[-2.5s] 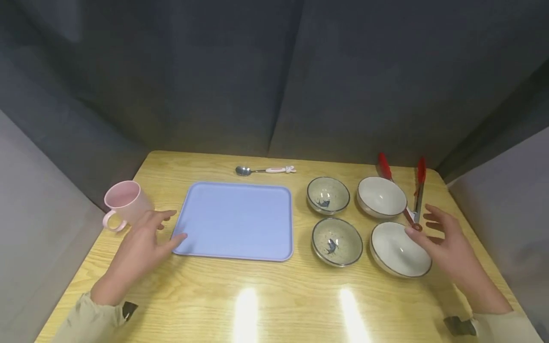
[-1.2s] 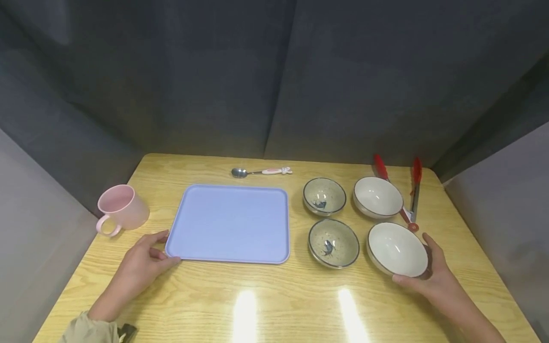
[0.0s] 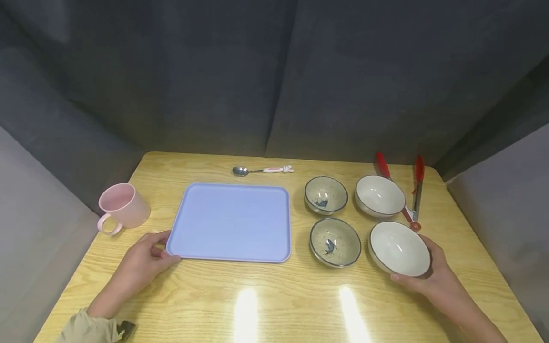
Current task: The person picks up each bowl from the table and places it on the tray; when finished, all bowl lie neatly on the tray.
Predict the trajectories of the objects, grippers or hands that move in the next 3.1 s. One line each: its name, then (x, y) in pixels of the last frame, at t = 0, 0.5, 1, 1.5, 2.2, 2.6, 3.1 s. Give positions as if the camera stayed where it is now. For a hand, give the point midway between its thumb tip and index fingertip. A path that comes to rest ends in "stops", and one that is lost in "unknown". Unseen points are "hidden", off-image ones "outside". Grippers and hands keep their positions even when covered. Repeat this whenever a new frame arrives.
white bowl with dark rim: (400, 250) (398, 248) (397, 236) (378, 217) (325, 195) (303, 188) (279, 180)
right hand: (413, 250) (412, 248) (411, 237) (392, 218) (339, 196) (318, 188) (293, 180)

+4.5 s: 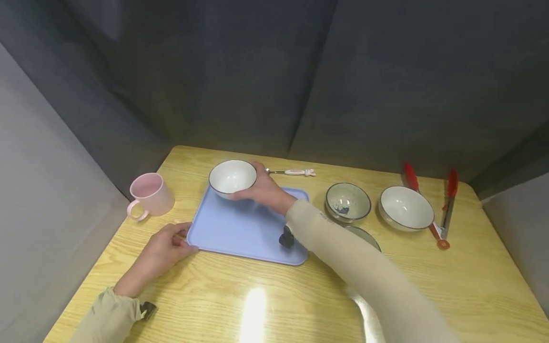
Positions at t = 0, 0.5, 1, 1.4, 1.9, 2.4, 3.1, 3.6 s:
right hand: (249, 178) (250, 182) (249, 184) (251, 184) (254, 184) (262, 182) (291, 175) (327, 169)

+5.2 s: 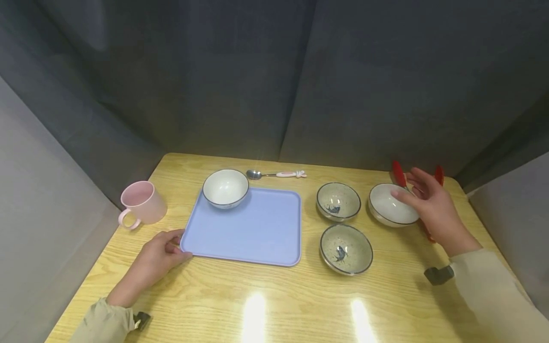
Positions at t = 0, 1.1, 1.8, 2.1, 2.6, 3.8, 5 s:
right hand: (408, 178) (414, 193) (412, 200) (411, 203) (408, 207) (406, 207) (404, 199)

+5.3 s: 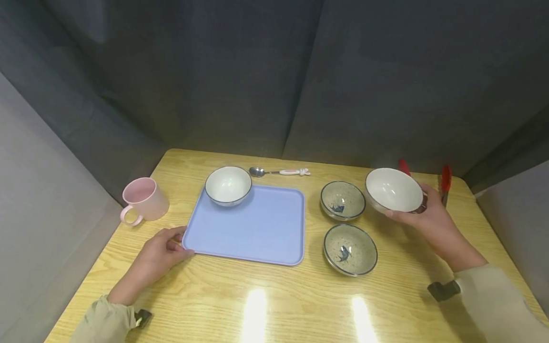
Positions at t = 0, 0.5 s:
white bowl with dark rim: (394, 191) (383, 186)
right hand: (406, 195) (396, 188)

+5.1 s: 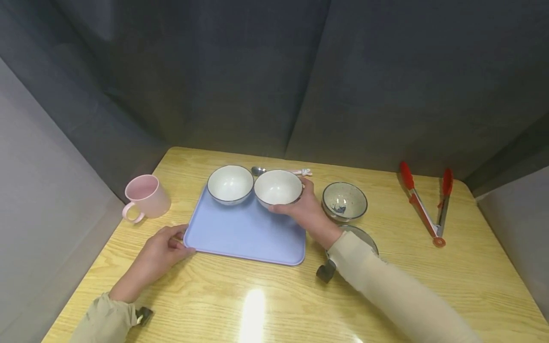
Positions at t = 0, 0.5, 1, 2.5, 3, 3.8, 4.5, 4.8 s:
right hand: (292, 191) (292, 194) (292, 194) (303, 183) (313, 183) (344, 199) (364, 222) (368, 229)

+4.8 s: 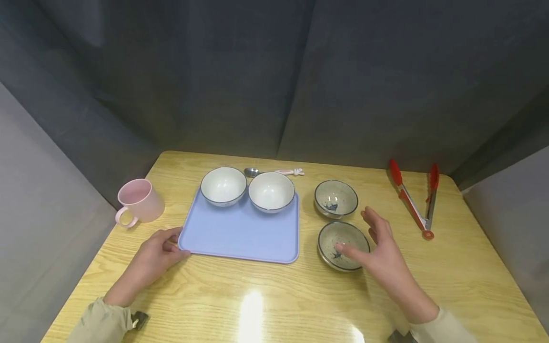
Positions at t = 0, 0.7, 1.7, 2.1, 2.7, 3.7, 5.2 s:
grey-green bowl with blue motif: (343, 247) (343, 247) (344, 247) (344, 247) (344, 246) (343, 247) (311, 240)
right hand: (359, 224) (358, 243) (357, 249) (356, 249) (355, 249) (354, 249) (325, 241)

